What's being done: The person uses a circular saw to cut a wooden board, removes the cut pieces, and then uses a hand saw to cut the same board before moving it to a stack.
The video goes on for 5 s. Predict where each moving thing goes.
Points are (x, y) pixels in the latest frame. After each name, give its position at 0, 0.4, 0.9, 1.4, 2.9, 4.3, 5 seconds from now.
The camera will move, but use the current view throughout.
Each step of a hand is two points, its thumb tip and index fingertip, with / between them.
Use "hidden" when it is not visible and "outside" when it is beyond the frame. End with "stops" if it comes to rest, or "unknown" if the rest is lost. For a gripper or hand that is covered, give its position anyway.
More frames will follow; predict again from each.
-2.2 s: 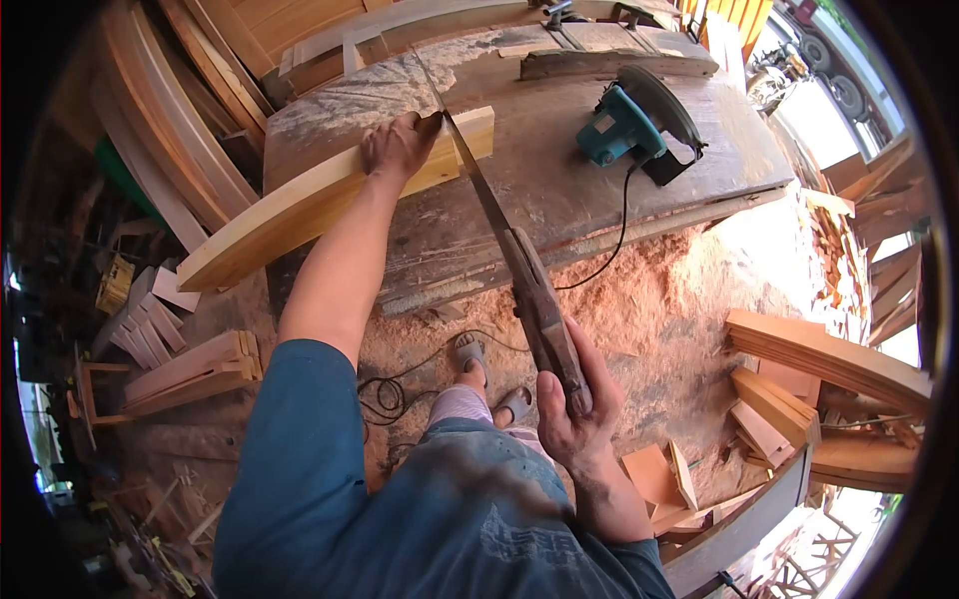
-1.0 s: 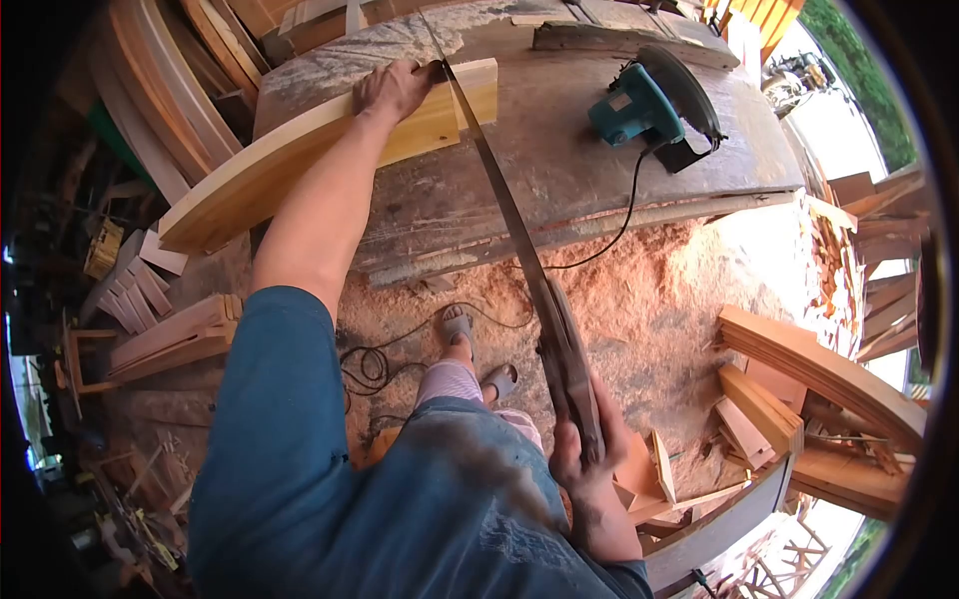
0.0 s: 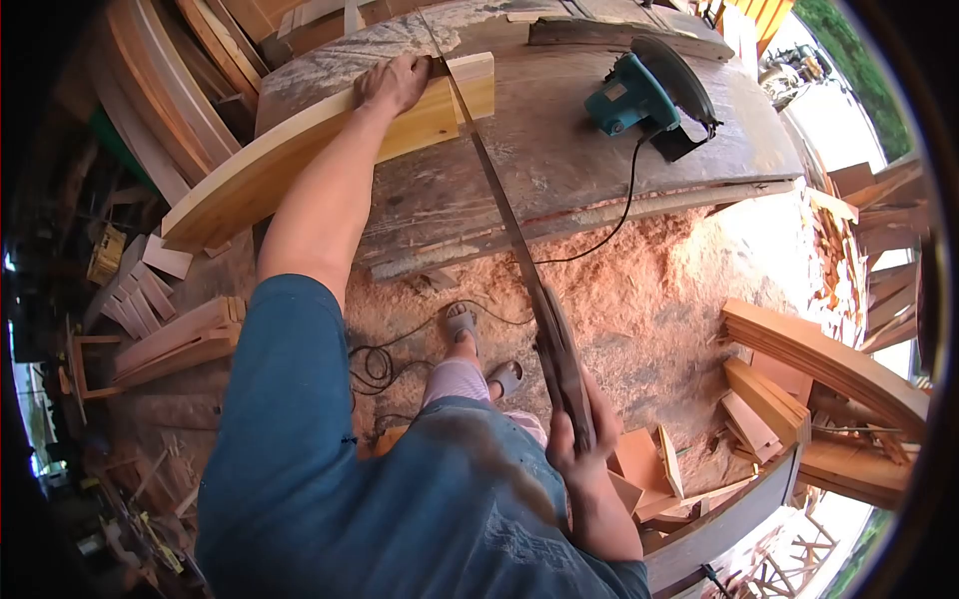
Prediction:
hand saw: (517, 240) (490, 171) (472, 127) (490, 176) (494, 236) (508, 308) (498, 213)
yellowish wooden board with tenons: (295, 157) (294, 155) (315, 137) (319, 139) (319, 123) (320, 130) (327, 119)
left hand: (428, 59)/(416, 67) (444, 106)/(419, 64) (450, 107)/(430, 59) (442, 103)/(430, 61) (438, 95)/(433, 61) (444, 107)/(432, 71) (445, 105)/(440, 69)
right hand: (550, 412)/(582, 365) (516, 307)/(551, 253) (496, 233)/(528, 183) (522, 310)/(556, 257) (530, 423)/(566, 373) (562, 517)/(598, 470) (558, 382)/(589, 327)

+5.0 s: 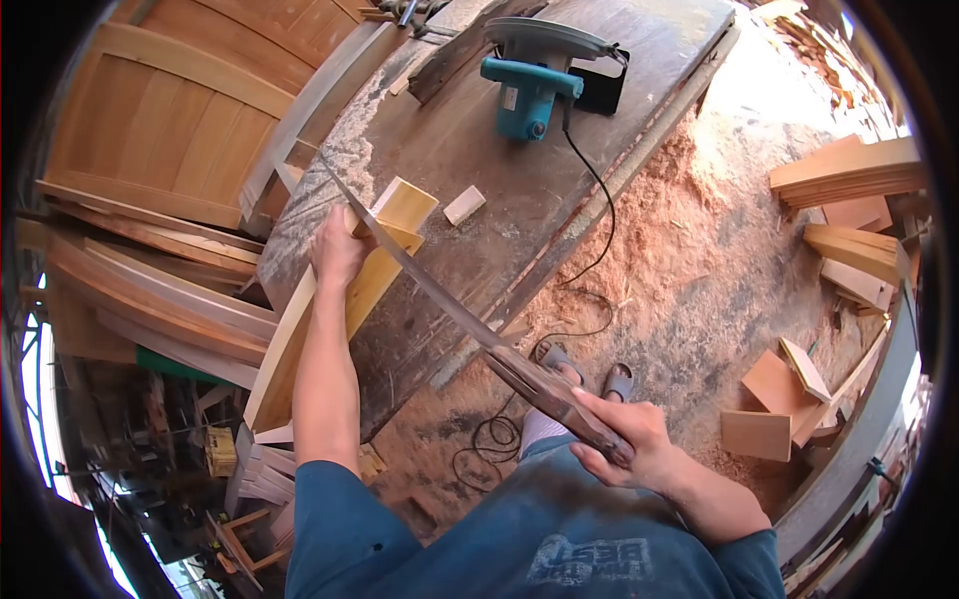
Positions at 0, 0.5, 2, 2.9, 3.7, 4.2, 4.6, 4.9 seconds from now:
hand saw: (465, 317) (429, 295) (396, 149) stops
yellowish wooden board with tenons: (303, 314) (306, 304) (368, 387) (375, 396) (486, 566) (555, 583) (609, 551) (607, 548)
left hand: (380, 235)/(353, 211) (379, 236)/(351, 214) (476, 387)/(464, 374) (501, 347)/(501, 334) outside/(579, 592) outside (618, 581)/(624, 579) (630, 582)/(631, 581)
right hand: (575, 452)/(578, 394) (524, 408)/(523, 346) (470, 236)/(451, 215) (491, 92)/(454, 121) (438, 538)/(437, 527) (523, 454)/(510, 438) (599, 296)/(601, 284) (578, 323)/(572, 310)

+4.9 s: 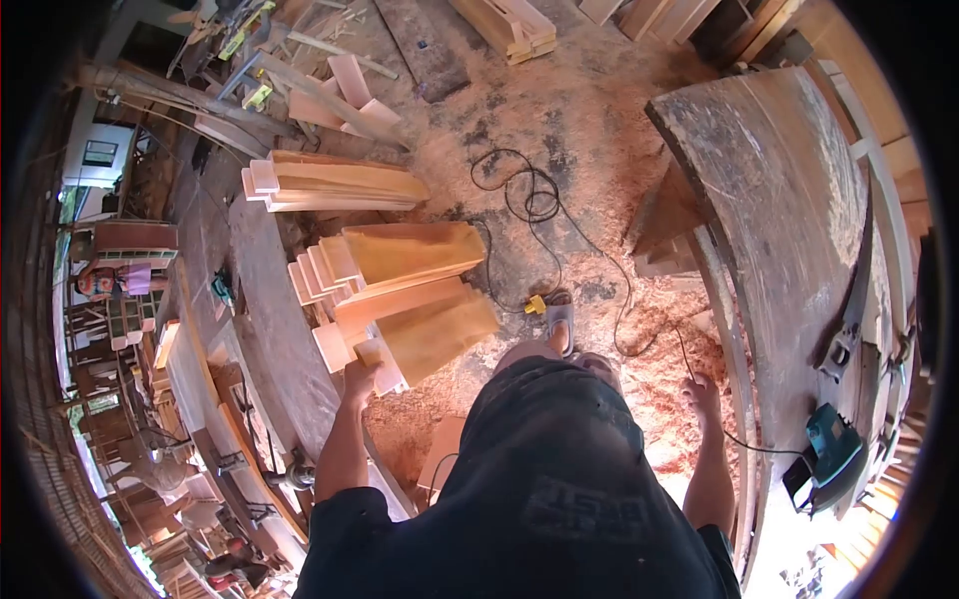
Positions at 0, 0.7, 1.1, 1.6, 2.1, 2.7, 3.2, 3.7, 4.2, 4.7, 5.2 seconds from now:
yellowish wooden board with tenons: (430, 337) (405, 315) (406, 315) (405, 316) (417, 333) stops
left hand: (381, 362)/(379, 359) (352, 335)/(342, 337) (350, 338)/(346, 336) (348, 338)/(342, 332) (428, 346)/(426, 347) (550, 391)/(550, 378) (575, 468)/(589, 446) (637, 523)/(639, 516) (676, 520)/(675, 513) (646, 572)/(648, 563) (648, 560)/(648, 552)
right hand: (685, 381)/(691, 374) (608, 487)/(609, 487) (576, 424)/(587, 420) (560, 426)/(567, 425) (528, 467)/(528, 466) (461, 534)/(460, 533) (492, 565)/(490, 557) (542, 580)/(537, 574) outside outside outside

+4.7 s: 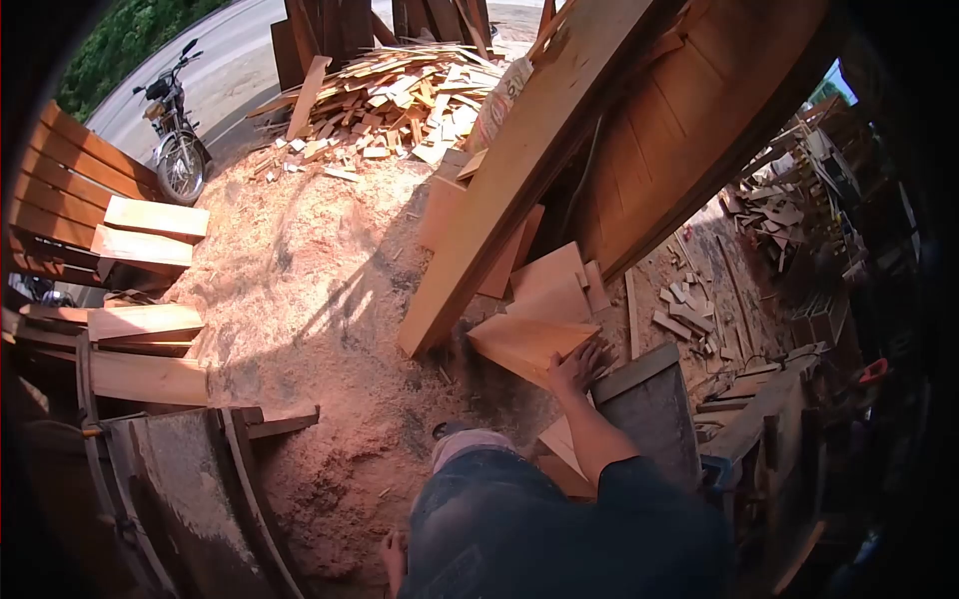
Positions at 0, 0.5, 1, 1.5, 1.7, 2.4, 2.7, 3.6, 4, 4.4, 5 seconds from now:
pale pinkish wooden board: (527, 344) (530, 319) (499, 317) (414, 483) (403, 569) outside outside outside outside outside outside
left hand: (396, 532)/(395, 531) (402, 560)/(402, 558) (437, 569)/(437, 567) outside outside outside outside outside outside outside outside
right hand: (557, 354)/(590, 342) (540, 297)/(571, 303) (486, 373)/(507, 356) outside/(413, 578) outside outside outside outside outside outside outside

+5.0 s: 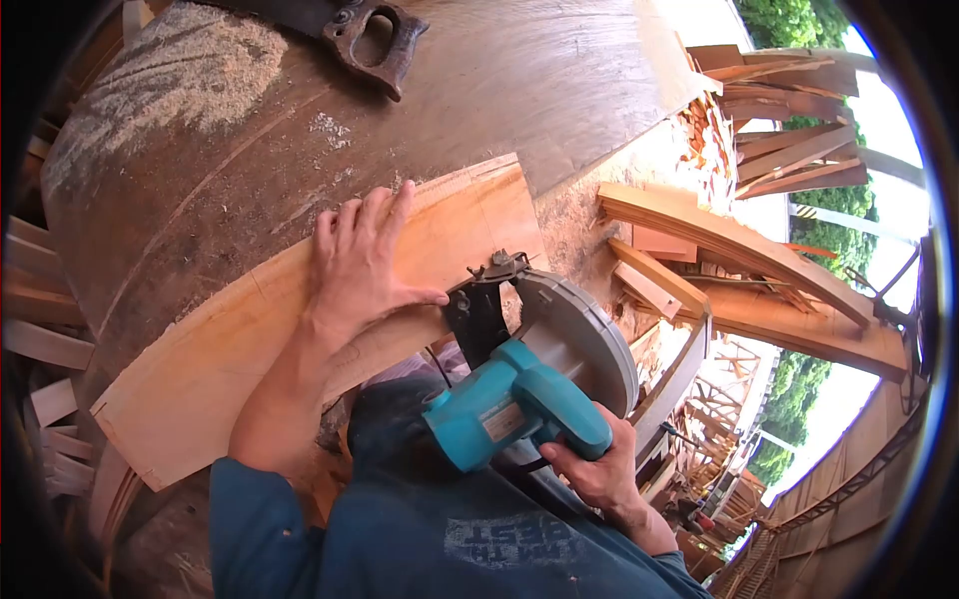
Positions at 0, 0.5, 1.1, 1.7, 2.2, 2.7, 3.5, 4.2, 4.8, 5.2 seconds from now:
pale pinkish wooden board: (322, 314) (322, 307) (324, 308) (321, 305) (317, 304) (313, 303) (306, 298) (289, 286) (277, 283) (277, 279)
teal circular saw: (532, 374) (521, 363) (521, 362) (518, 360) (514, 353) (510, 343) (505, 323) (501, 305) (496, 284) (490, 268)
left hand: (441, 303)/(408, 182) (426, 287)/(400, 178) (421, 284)/(399, 179) (420, 279)/(399, 181) (416, 267)/(394, 181) (411, 254)/(390, 183) (405, 229)/(386, 189) (373, 193)/(370, 185) (341, 182)/(353, 197) (327, 186)/(350, 202)
right hand: (544, 448)/(554, 412) (543, 436)/(554, 415) (542, 434)/(552, 410) (541, 432)/(550, 406) (539, 423)/(550, 402) (535, 414)/(548, 394) (528, 394)/(541, 371) (524, 376)/(536, 352) (521, 355)/(531, 321) (514, 330)/(524, 297)

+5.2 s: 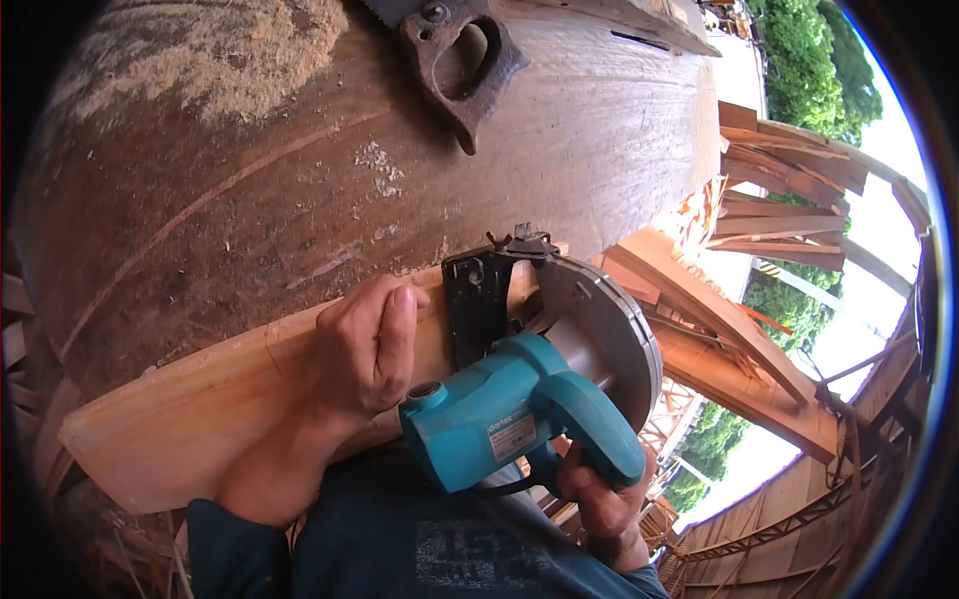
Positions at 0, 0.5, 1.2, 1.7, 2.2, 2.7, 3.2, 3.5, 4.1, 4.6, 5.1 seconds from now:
pale pinkish wooden board: (315, 382) (307, 382) (306, 375) (300, 371) (261, 375) (297, 440) (382, 420) (389, 400) (387, 415) (396, 411) (488, 332)
teal circular saw: (532, 382) (533, 371) (534, 358) (534, 348) (538, 301) (588, 356) (665, 181) stops
thin wooden offcut strip: hidden hidden hidden hidden hidden hidden (593, 243) (572, 228) (615, 313) (566, 402) hidden
left hand: (395, 291)/(412, 302) (388, 301)/(414, 339) (380, 315)/(406, 352) (355, 310)/(403, 337) (308, 316)/(387, 272) (371, 288)/(386, 244) (535, 294)/(520, 260) (548, 237)/(555, 199) (595, 317)/(587, 298) (542, 408)/(541, 392) (551, 419)/(564, 391)
right hand: (565, 475)/(571, 437) (568, 468)/(576, 439) (574, 461)/(577, 425) (580, 451)/(582, 417) (585, 403)/(594, 371) (668, 462)/(688, 418) (705, 231)/(718, 206) (699, 233)/(705, 217) (554, 372)/(579, 329) (571, 389)/(556, 365) (573, 400)/(555, 371)

